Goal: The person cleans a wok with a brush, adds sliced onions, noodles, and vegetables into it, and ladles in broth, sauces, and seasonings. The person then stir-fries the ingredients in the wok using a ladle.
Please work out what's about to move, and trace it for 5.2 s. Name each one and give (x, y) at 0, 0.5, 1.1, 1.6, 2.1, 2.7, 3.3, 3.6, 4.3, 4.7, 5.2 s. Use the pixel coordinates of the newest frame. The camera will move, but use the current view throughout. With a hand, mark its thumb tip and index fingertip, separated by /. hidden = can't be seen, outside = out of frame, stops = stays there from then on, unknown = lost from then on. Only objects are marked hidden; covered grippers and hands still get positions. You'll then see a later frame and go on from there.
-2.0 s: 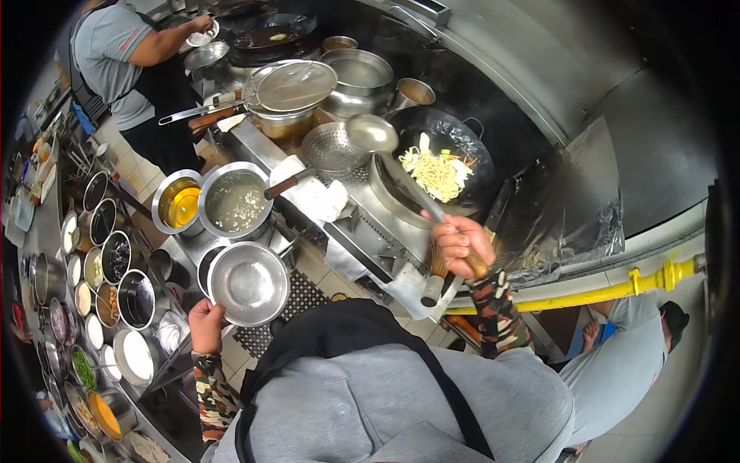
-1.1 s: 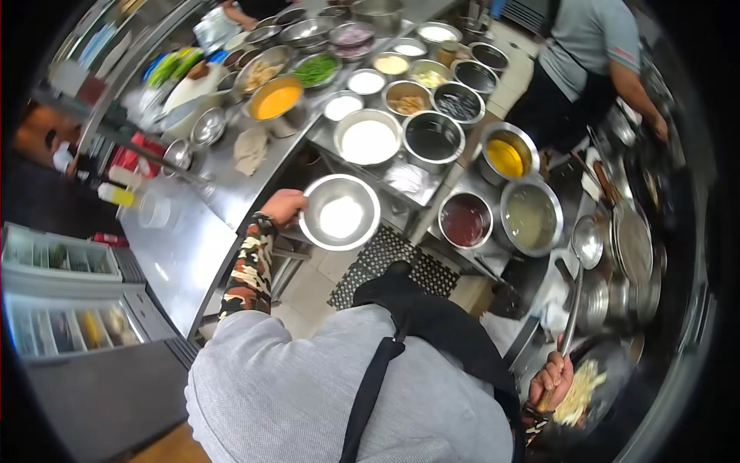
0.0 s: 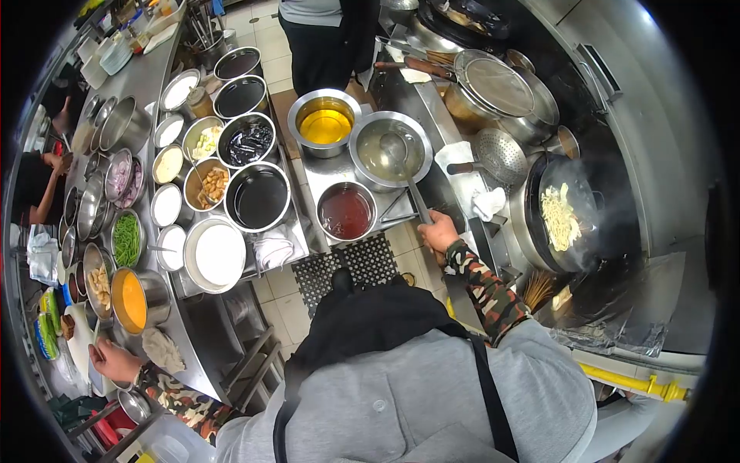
long steel ladle with wooden grip: (412, 188) (439, 179) (565, 211) (608, 251) (596, 247) (594, 253) (581, 261) (578, 260) (592, 257) (499, 206) (401, 181)
left hand: (97, 338)/(92, 342) (100, 312)/(94, 314) (147, 220)/(136, 214) (278, 159)/(259, 147) (312, 158)/(295, 144) (372, 155)/(354, 138) (447, 162)/(432, 140) (437, 174)/(424, 153) (438, 191)/(425, 170) (332, 252)/(324, 226) (138, 256)/(137, 237)
right hand: (421, 226)/(422, 214) (458, 212)/(456, 214) (582, 259)/(566, 247) (592, 290)/(601, 281) (582, 276)/(586, 269) (579, 281)/(588, 275) (574, 306)/(580, 290) (575, 309)/(581, 290) (578, 299)/(580, 286) (512, 264)/(504, 245) (408, 225)/(408, 212)

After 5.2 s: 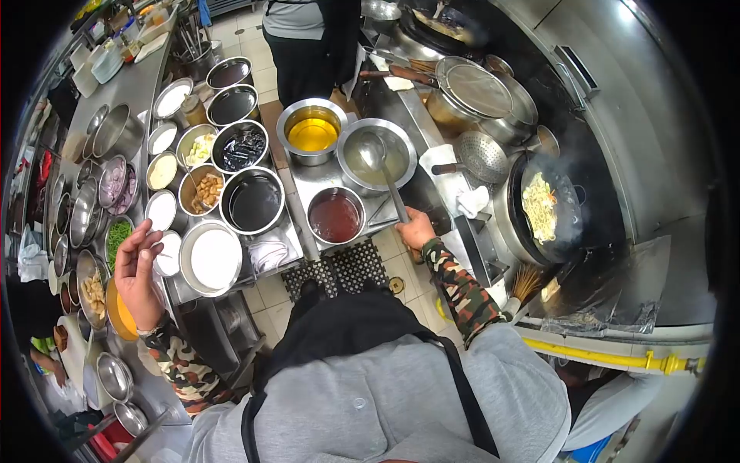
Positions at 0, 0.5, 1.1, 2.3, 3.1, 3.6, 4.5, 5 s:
long steel ladle with wooden grip: (388, 182) (471, 185) (594, 231) (249, 117) (251, 114) (252, 117) (570, 230) (429, 210)
left hand: (143, 249)/(142, 232) (158, 243)/(158, 228) (246, 230)/(246, 213) (126, 191)/(127, 185) (127, 199)/(127, 193) (126, 203)/(128, 197) (235, 250)/(237, 245) (288, 326)/(288, 327)
right hand: (397, 223)/(397, 211) (495, 230)/(482, 222) (574, 273)/(583, 261) (277, 164)/(278, 143) (275, 161)/(277, 147) (281, 158)/(280, 149) (559, 269)/(568, 258) (460, 278)/(453, 260)

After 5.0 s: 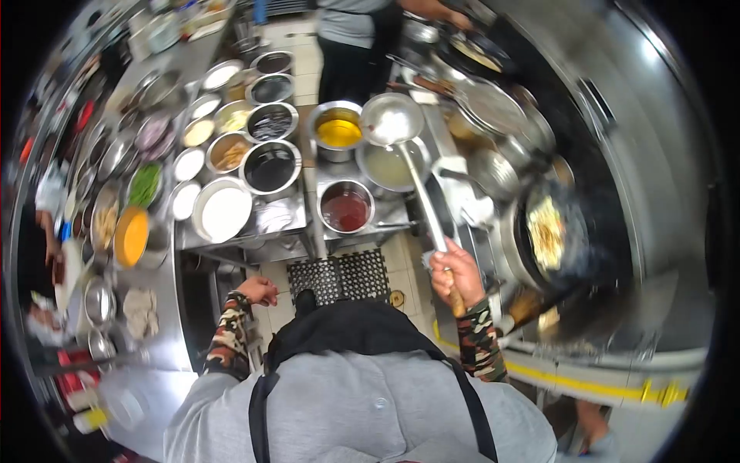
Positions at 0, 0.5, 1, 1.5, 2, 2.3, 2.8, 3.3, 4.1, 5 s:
long steel ladle with wooden grip: (416, 183) (294, 193) (290, 191) (289, 194) (413, 184) (565, 235) (559, 252) (561, 251) (387, 113) (276, 106)
small metal seasoning spoon: hidden (165, 201) (165, 201) (165, 201) hidden hidden hidden hidden (163, 184) (172, 124)
left hand: (275, 289)/(275, 292) (249, 326)/(250, 329) (248, 318)/(250, 321) (245, 323)/(247, 325) (248, 327)/(250, 329) (264, 307)/(265, 309) (266, 308)/(267, 309) (261, 302)/(262, 301) (174, 186)/(172, 189) (177, 132)/(178, 134)
right hand: (439, 252)/(435, 237) (333, 260)/(331, 230) (333, 257)/(329, 232) (330, 258)/(325, 238) (469, 275)/(442, 252) (557, 285)/(556, 275) (547, 279)/(548, 281) (538, 274)/(540, 278) (422, 196)/(421, 182) (287, 154)/(300, 141)

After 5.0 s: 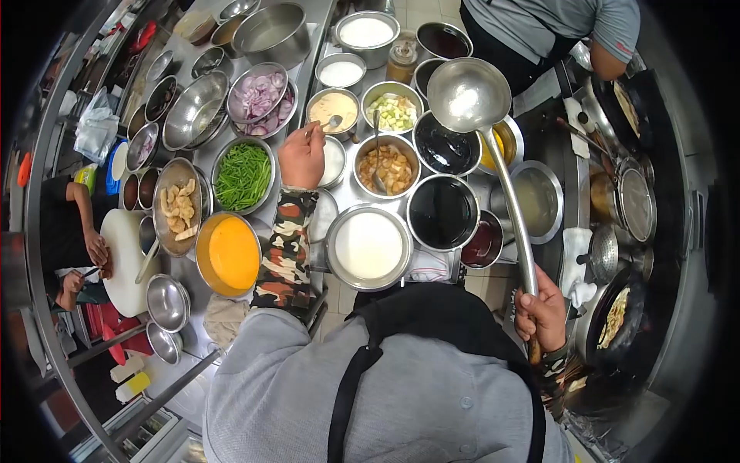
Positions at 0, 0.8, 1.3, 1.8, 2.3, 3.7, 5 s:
long steel ladle with wooden grip: (508, 188) (504, 184) (499, 187) (498, 212) (503, 203) (492, 180) (480, 173)
small metal seasoning spoon: (325, 126) (331, 119) (315, 133) (309, 261) (296, 266) (339, 123) (329, 115)
left hand: (320, 126)/(316, 124) (312, 123)/(314, 121) (292, 141)/(293, 135) (312, 287)/(307, 277) (297, 281)/(292, 271) (326, 133)/(327, 133) (296, 123)/(301, 123)
right hand: (523, 295)/(523, 256) (521, 289)/(520, 252) (520, 286)/(516, 250) (532, 300)/(526, 264) (536, 301)/(529, 262) (516, 286)/(513, 248) (514, 276)/(506, 238)

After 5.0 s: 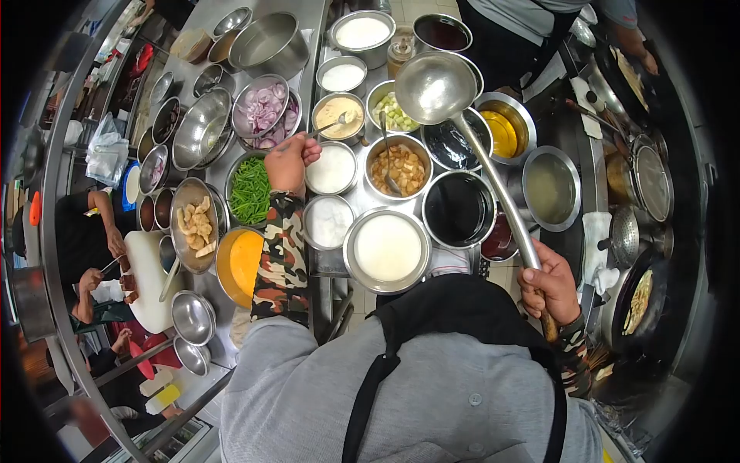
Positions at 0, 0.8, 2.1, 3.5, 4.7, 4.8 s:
long steel ladle with wooden grip: (488, 168) (462, 188) (477, 189) (472, 201) (452, 224) (452, 223)
small metal seasoning spoon: (332, 124) (327, 184) (326, 180) (323, 180) (330, 240) (328, 238)
left hand: (301, 134)/(307, 132) (317, 196)/(317, 191) (293, 191)/(300, 189) (293, 191)/(300, 189) (315, 254)/(319, 248) (308, 251)/(314, 246)
right hand: (528, 271)/(519, 232) (514, 297)/(504, 251) (518, 291)/(511, 249) (519, 300)/(511, 262) (510, 310)/(499, 269) (510, 311)/(500, 271)

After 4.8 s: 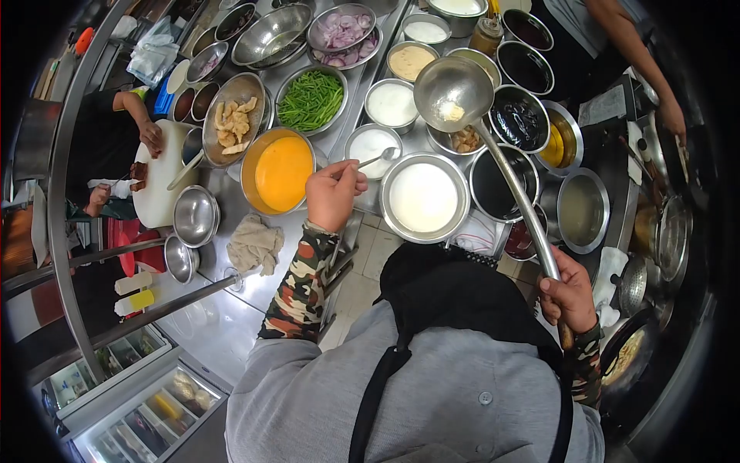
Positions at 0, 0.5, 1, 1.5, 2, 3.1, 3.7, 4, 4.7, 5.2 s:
long steel ladle with wooden grip: (509, 177) (514, 177) (510, 192) (623, 233) (615, 374) (632, 360) (618, 372) (613, 383) (618, 368) (616, 371)
small metal seasoning spoon: (377, 159) (375, 155) (379, 134) hidden hidden hidden hidden hidden hidden hidden
noodles with vegetables: (623, 358) (623, 358) (623, 358) (623, 358) (623, 358) (633, 341) (631, 342) (640, 341) (635, 352) (628, 352)
left hand: (354, 164)/(359, 163) (344, 161)/(350, 160) (334, 147)/(342, 144) (362, 123)/(346, 85) (547, 206)/(569, 185) (625, 312)/(636, 308) (627, 318)/(634, 317) (624, 307)/(631, 306) (617, 328)/(624, 326) (584, 320)/(594, 314)
right hand: (544, 282)/(540, 242) (547, 286)/(542, 246) (546, 295)/(538, 253) (599, 326)/(604, 293) (593, 388)/(598, 384) (610, 370)/(616, 371) (594, 382)/(599, 384) (588, 395)/(594, 392) (590, 386)/(600, 383) (590, 383)/(598, 381)

